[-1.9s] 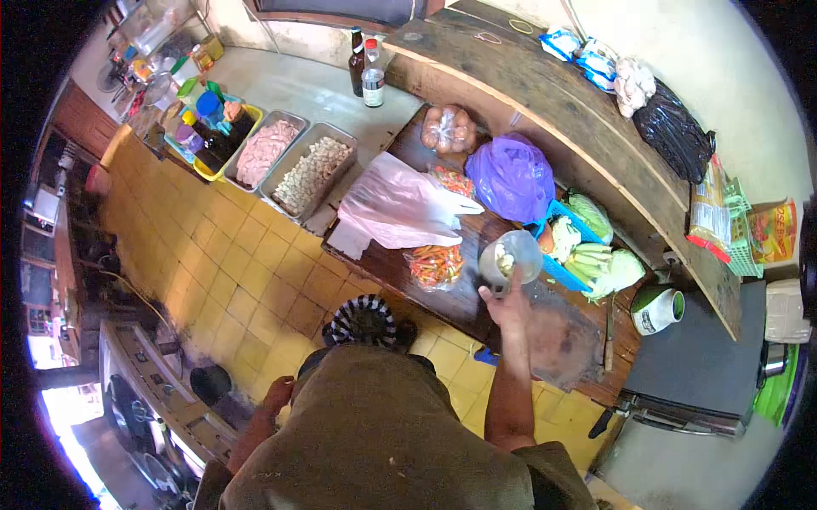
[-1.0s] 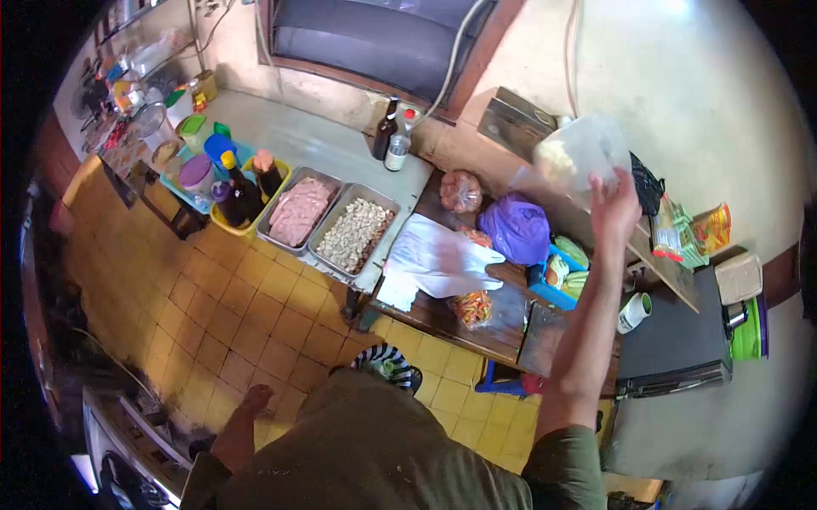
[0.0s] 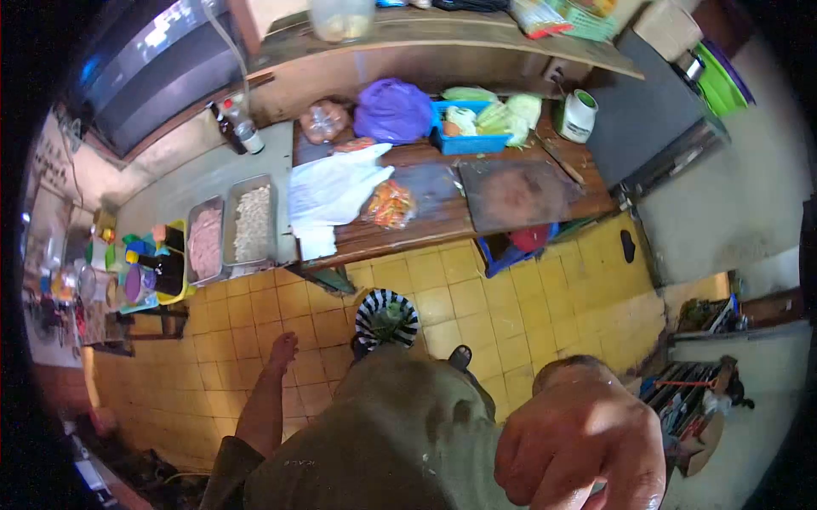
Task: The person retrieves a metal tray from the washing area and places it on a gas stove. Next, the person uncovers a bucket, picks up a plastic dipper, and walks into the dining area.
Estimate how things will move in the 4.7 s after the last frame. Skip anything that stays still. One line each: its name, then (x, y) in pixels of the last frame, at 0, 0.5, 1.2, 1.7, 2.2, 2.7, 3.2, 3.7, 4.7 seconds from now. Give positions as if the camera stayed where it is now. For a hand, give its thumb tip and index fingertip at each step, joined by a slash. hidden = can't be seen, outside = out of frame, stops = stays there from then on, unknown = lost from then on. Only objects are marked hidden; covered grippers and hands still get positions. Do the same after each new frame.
lower refrigerator door: hidden (612, 206) (612, 206) (612, 206) (609, 212) (614, 210) (653, 232) (664, 236) (654, 222)
left hand: (294, 337)/(294, 331) (420, 351)/(415, 347) (442, 328)/(437, 327) (526, 268)/(515, 269) (640, 199)/(631, 198) (642, 236)/(638, 232) (612, 304)/(609, 308) (646, 329)/(638, 331) (600, 343)/(593, 346)
right hand: outside/(608, 489) (753, 389)/(733, 404) (724, 272)/(717, 266) (629, 297)/(619, 305) (673, 334)/(672, 340) (635, 366)/(634, 369) (691, 267)/(698, 257) (697, 267)/(704, 254) (642, 295)/(636, 296)

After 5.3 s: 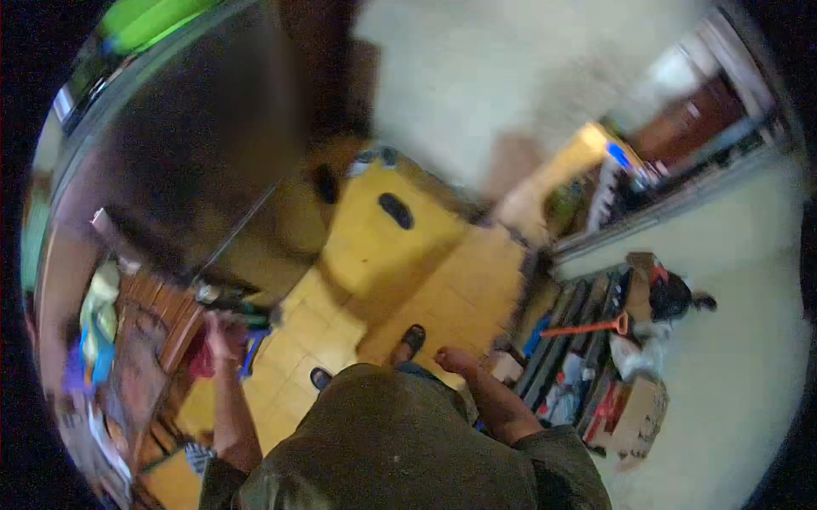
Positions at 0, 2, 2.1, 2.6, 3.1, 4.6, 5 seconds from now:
left hand: (215, 315)/(226, 311) (537, 174)/(534, 177) (540, 157)/(537, 160) (554, 86)/(549, 87) (579, 93)/(576, 95) (668, 183)/(667, 182) (691, 231)/(690, 234)
right hand: (431, 355)/(434, 354) (684, 101)/(687, 98) (668, 88)/(668, 84) (611, 123)/(609, 128) (631, 111)/(631, 114) (660, 191)/(660, 188) (659, 209)/(657, 209)

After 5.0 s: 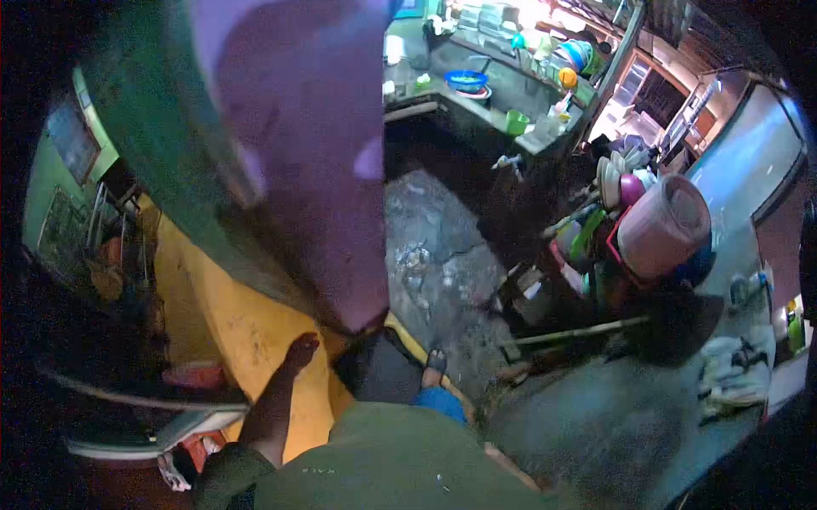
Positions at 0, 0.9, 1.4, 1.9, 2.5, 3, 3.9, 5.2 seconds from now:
rectangular metal tray: hidden hidden (474, 1) (474, 1) outside outside (506, 48) (489, 349)
left hand: (317, 339)/(315, 332) (383, 268)/(385, 274) (393, 155)/(395, 159) (442, 24)/(445, 25) outside/(468, 3) outside (498, 46)/(500, 49) (506, 329)/(497, 328)
right hand: (479, 436)/(474, 438) (466, 153)/(466, 155) (462, 117)/(461, 120) (482, 96)/(482, 101) (483, 88)/(485, 93) (480, 99)/(481, 104) (513, 78)/(515, 85) (377, 309)/(377, 306)

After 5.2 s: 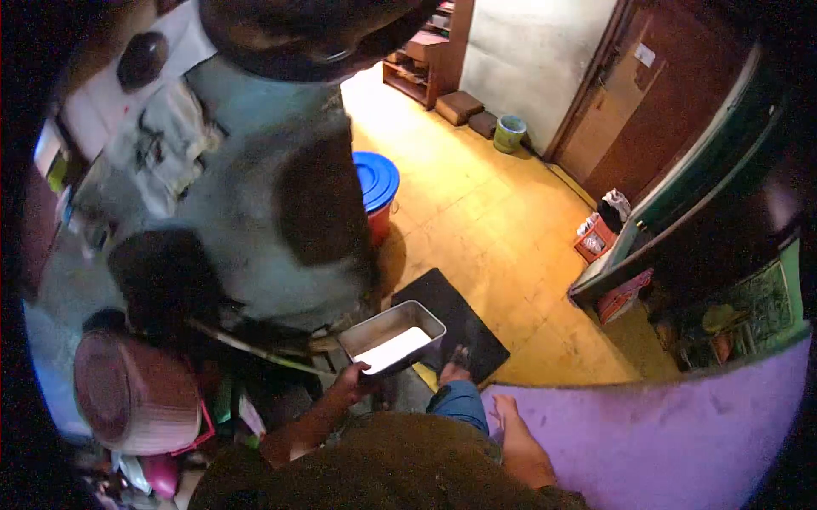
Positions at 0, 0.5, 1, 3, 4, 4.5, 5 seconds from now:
rectangular metal tray: (391, 339) (433, 213) (431, 142) (253, 99) (175, 172) (179, 202) (171, 223)
steel kettle: hidden hidden (224, 201) (224, 201) (207, 200) (206, 133) (245, 110)
left hand: (366, 361)/(374, 365) (414, 231)/(406, 232) (418, 155)/(410, 158) (265, 115)/(258, 128) (192, 185)/(191, 184) (195, 92)/(194, 98) (230, 82)/(231, 85)
right hand: (492, 392)/(491, 396) (543, 297)/(542, 303) (525, 221)/(525, 223) (275, 100)/(280, 104) (182, 165)/(185, 166) (187, 198)/(191, 202) (176, 226)/(183, 227)

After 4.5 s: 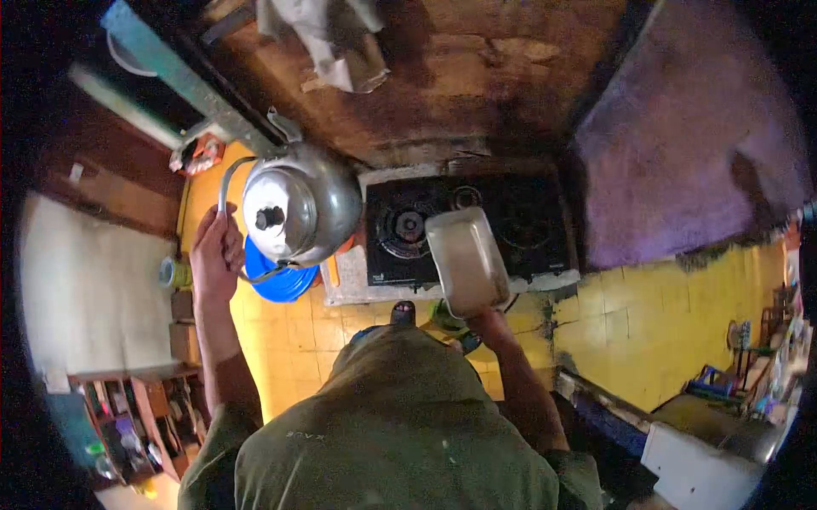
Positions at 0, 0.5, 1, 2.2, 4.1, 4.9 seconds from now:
rectangular metal tray: (467, 261) (486, 212) (533, 208) stops
steel kettle: (297, 207) (250, 285) (314, 259) (403, 219) (389, 218) (389, 218)
orange plastic dipper: (338, 255) (338, 255) (338, 255) (338, 255) (314, 243) (302, 244)
round blue bucket lid: (281, 274) (281, 274) (281, 274) (281, 274) (281, 249) (241, 290)
left hand: (220, 210)/(235, 205) (201, 292)/(207, 287) (248, 254)/(257, 249) (376, 187)/(381, 188) (260, 291)/(268, 290) (211, 323)/(215, 324)
right hand: (472, 313)/(470, 310) (494, 248)/(484, 249) (536, 238)/(529, 239) (519, 402)/(516, 400) (303, 271)/(302, 271) (302, 258)/(306, 251)

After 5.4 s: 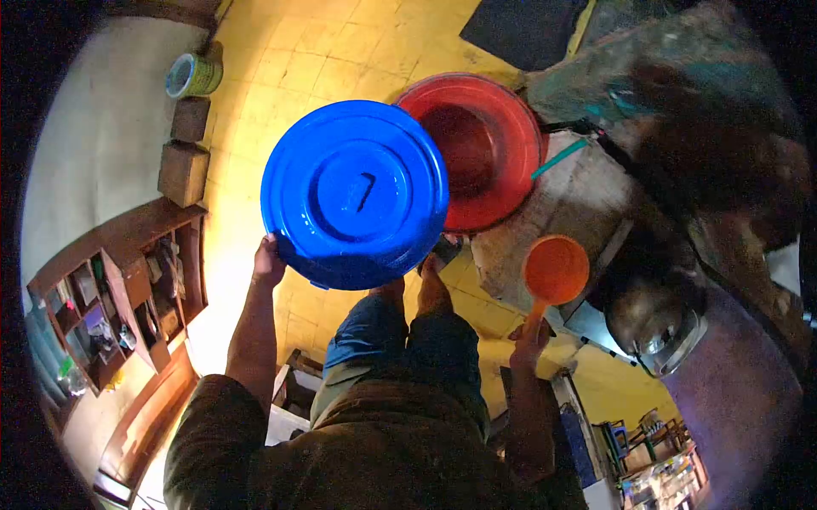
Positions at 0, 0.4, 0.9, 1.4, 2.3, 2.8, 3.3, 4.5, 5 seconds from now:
round blue bucket lid: (355, 194) (351, 201) (223, 222) (238, 291) (112, 227) outside hidden hidden (657, 30)
left hand: (270, 230)/(278, 232) (271, 234)/(276, 235) (163, 326)/(170, 307) (180, 350)/(186, 334) (108, 239)/(118, 223) (123, 25)/(147, 11) (206, 68)/(209, 73) unknown
right hand: (538, 314)/(529, 318) (553, 315)/(541, 314) (559, 326)/(554, 331) (353, 416)/(350, 394) (192, 314)/(194, 264) (233, 67)/(265, 28) outside unknown

